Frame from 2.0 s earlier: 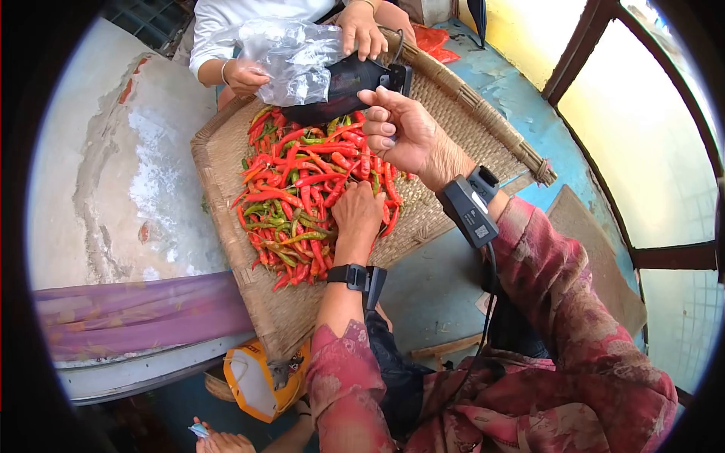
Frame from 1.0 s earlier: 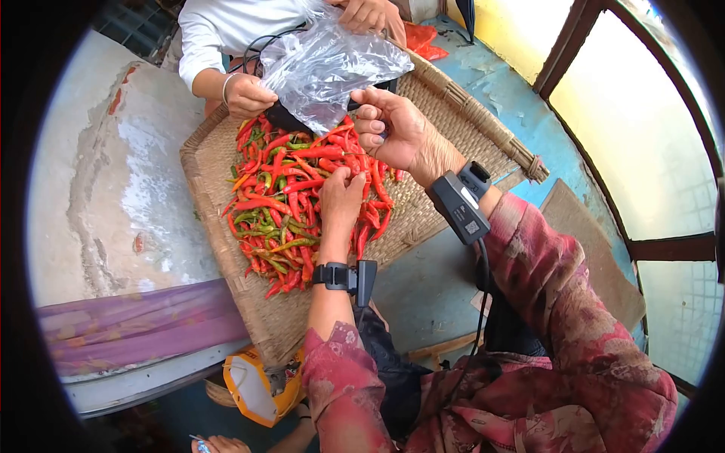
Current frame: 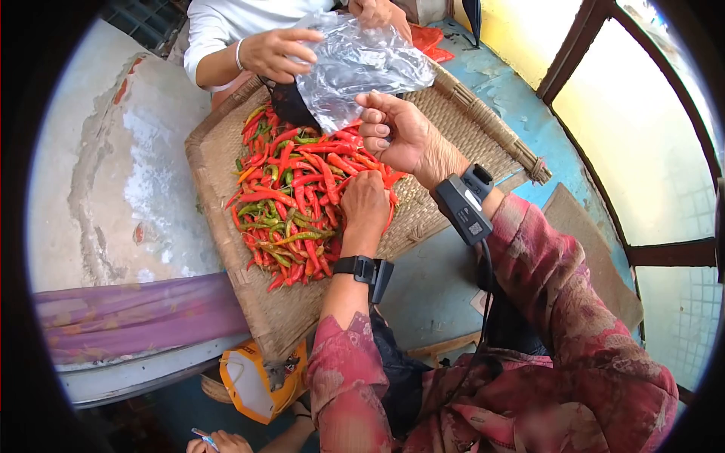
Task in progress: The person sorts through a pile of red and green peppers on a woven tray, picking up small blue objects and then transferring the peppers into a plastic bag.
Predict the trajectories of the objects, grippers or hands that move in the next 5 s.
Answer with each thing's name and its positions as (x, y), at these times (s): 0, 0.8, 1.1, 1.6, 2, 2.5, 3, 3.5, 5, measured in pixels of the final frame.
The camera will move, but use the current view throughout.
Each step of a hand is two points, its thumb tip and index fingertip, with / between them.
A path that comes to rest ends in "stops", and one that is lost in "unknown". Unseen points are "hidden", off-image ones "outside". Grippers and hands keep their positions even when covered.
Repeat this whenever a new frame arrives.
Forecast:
clear plastic bag: (357, 66) (357, 66) (357, 66) (357, 66) (357, 66) (357, 66) (357, 66) (357, 66) (336, 124)
small blue pieces: hidden hidden hidden hidden hidden hidden (387, 114) (386, 113) (351, 59)
plump red pepper: hidden hidden (305, 182) (283, 157) (273, 184) (273, 184) (273, 184) (273, 184) hidden
left hand: (384, 188)/(377, 184) (343, 179)/(330, 159) (350, 191)/(339, 177) (285, 177)/(274, 169) (258, 187)/(242, 171) (376, 207)/(381, 196) (368, 204)/(368, 196) (368, 208)/(363, 200) (310, 122)/(259, 116)
right hand: (372, 93)/(361, 100) (367, 97)/(357, 102) (355, 102)/(348, 108) (392, 70)/(376, 76) (392, 70)/(375, 75) (388, 71)/(371, 80) (406, 61)/(355, 72) (409, 64)/(358, 70) (367, 17)/(323, 29)

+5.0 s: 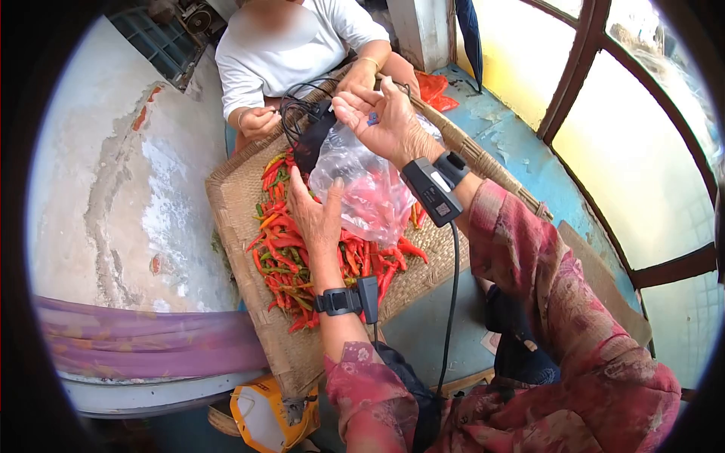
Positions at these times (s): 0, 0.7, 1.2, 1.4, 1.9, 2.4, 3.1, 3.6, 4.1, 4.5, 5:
clear plastic bag: (365, 183) (400, 178) (426, 173) (432, 179) (435, 189) (440, 196) (428, 188) (382, 191) (381, 170) (335, 189) (365, 179)
small blue pieces: (373, 119) (419, 170) hidden hidden hidden hidden (389, 239) hidden hidden hidden hidden
left hand: (338, 178)/(289, 168) (394, 210)/(382, 207) (377, 221)/(377, 201) (377, 226)/(373, 205) (351, 230)/(348, 221) (331, 233)/(326, 224) (307, 248)/(303, 230) (292, 231)/(305, 212) (371, 247)/(342, 211) (339, 223)/(323, 213) (320, 219)/(317, 214)
right hand: (388, 78)/(347, 88) (410, 142)/(395, 149) (422, 166)/(408, 173) (420, 180)/(407, 187) (407, 201)/(392, 208) (402, 175)/(396, 198) (595, 107)/(585, 106) (409, 199)/(397, 192) (409, 151)/(391, 150) (366, 233)/(360, 178) (375, 191)/(358, 177)

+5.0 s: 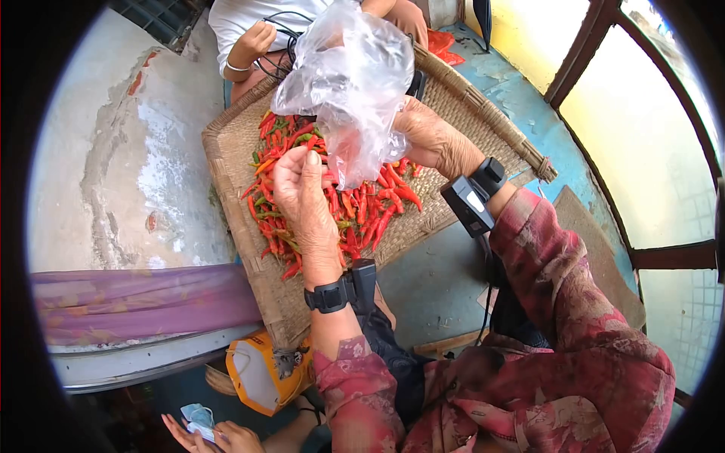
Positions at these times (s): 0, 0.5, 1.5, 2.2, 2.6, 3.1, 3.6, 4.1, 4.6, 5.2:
clear plastic bag: (351, 91) (323, 116) (322, 145) (300, 177) (309, 174) (320, 183) (275, 146) (383, 120) (408, 89) (417, 100)
left hand: (311, 153)/(309, 150) (323, 167)/(307, 160) (346, 172)/(344, 158) (277, 177)/(275, 161) (231, 198)/(204, 194) (271, 185)/(256, 174) (314, 185)/(311, 168) (391, 147)/(380, 138) (377, 180)/(383, 165) (324, 153)/(320, 157)
right hand: (368, 123)/(352, 111) (335, 159)/(327, 141) (355, 186)/(340, 159) (383, 209)/(367, 205) (400, 185)/(400, 183) (396, 192)/(388, 190) (366, 172)/(363, 173) (433, 140)/(434, 140) (447, 102)/(461, 83) (394, 180)/(399, 175)

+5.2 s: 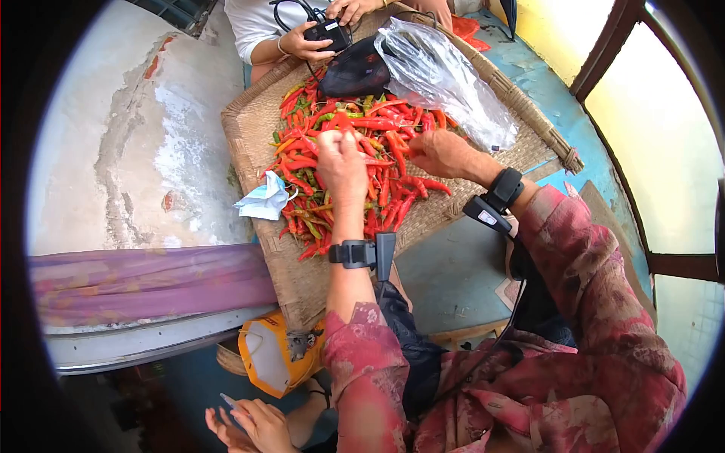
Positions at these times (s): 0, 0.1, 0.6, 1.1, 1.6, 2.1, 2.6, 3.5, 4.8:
plump red pepper: (343, 125) (309, 128) (316, 157) (311, 141) (366, 161) (360, 160) (360, 160) hidden hidden
left hand: (348, 131)/(344, 136) (322, 135)/(322, 139) (327, 163)/(332, 166) (320, 146)/(321, 142) (408, 184)/(402, 173) (391, 180)/(389, 176) (395, 202)/(388, 189) (382, 196)/(375, 194) (372, 183)/(366, 179)
right hand: (419, 162)/(424, 157) (408, 144)/(419, 142) (363, 155)/(358, 128) (390, 154)/(402, 152) (344, 134)/(339, 123) (399, 160)/(407, 151) (387, 138)/(395, 133) (410, 177)/(410, 168) (406, 189)/(405, 182)

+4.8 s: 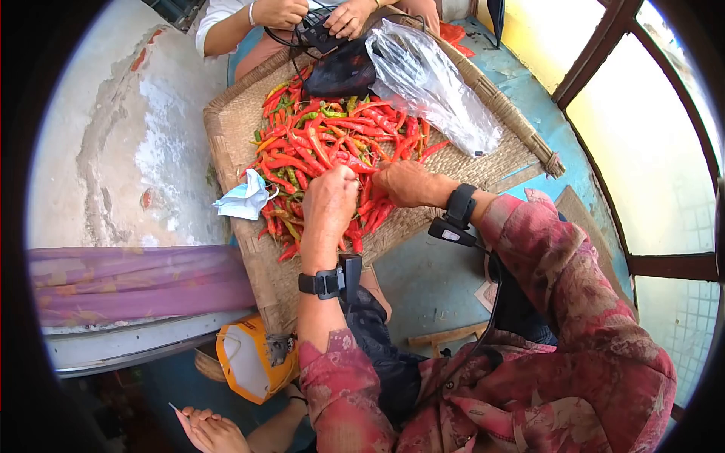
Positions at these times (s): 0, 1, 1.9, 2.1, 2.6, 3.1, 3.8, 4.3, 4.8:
yellow-green pepper: hidden hidden (340, 169) (324, 131) (335, 113) hidden hidden hidden hidden
long red pepper: hidden hidden hidden hidden hidden hidden (308, 154) (315, 141) (302, 134)
left hand: (354, 183)/(349, 179) (370, 204)/(362, 200) (321, 176)/(316, 173) (319, 152)/(317, 158) (299, 163)/(293, 158) (295, 176)/(293, 175) (318, 167)/(303, 167) (333, 160)/(327, 151) (310, 154)/(294, 142)
right hand: (388, 190)/(386, 184) (396, 197)/(392, 188) (380, 217)/(375, 212) (391, 204)/(387, 200) (361, 165)/(349, 150) (331, 207)/(326, 199) (336, 158)/(337, 131) (337, 153)/(340, 138) (356, 144)/(345, 106)

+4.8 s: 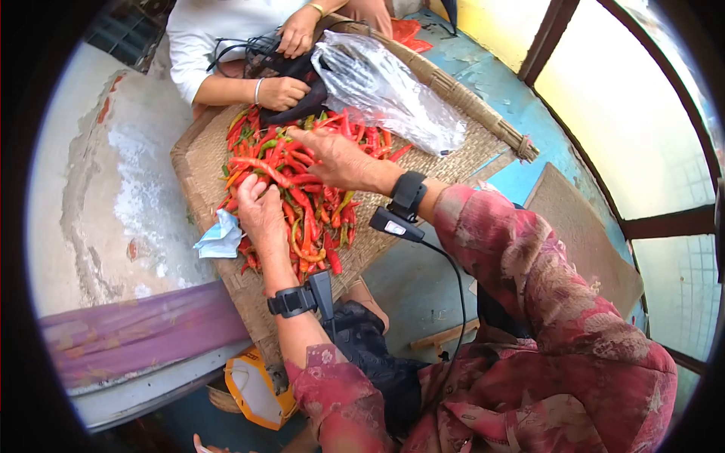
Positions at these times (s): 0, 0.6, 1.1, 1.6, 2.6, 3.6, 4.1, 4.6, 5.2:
orange-red pepper: hidden hidden (315, 207) (287, 198) (304, 160) (309, 161) hidden hidden hidden
left hand: (271, 185)/(255, 176) (314, 224)/(303, 219) (300, 179)/(295, 183) (244, 187)/(254, 186) (287, 189)/(278, 180) (267, 202)/(256, 195) (318, 219)/(300, 207) (329, 203)/(306, 188) (318, 210)/(306, 200)
right hand: (314, 167)/(296, 131) (351, 206)/(351, 197) (358, 196)/(364, 187) (312, 222)/(318, 213) (320, 183)/(331, 170) (348, 222)/(348, 210) (346, 164)/(339, 153) (311, 187)/(329, 198) (309, 167)/(324, 169)

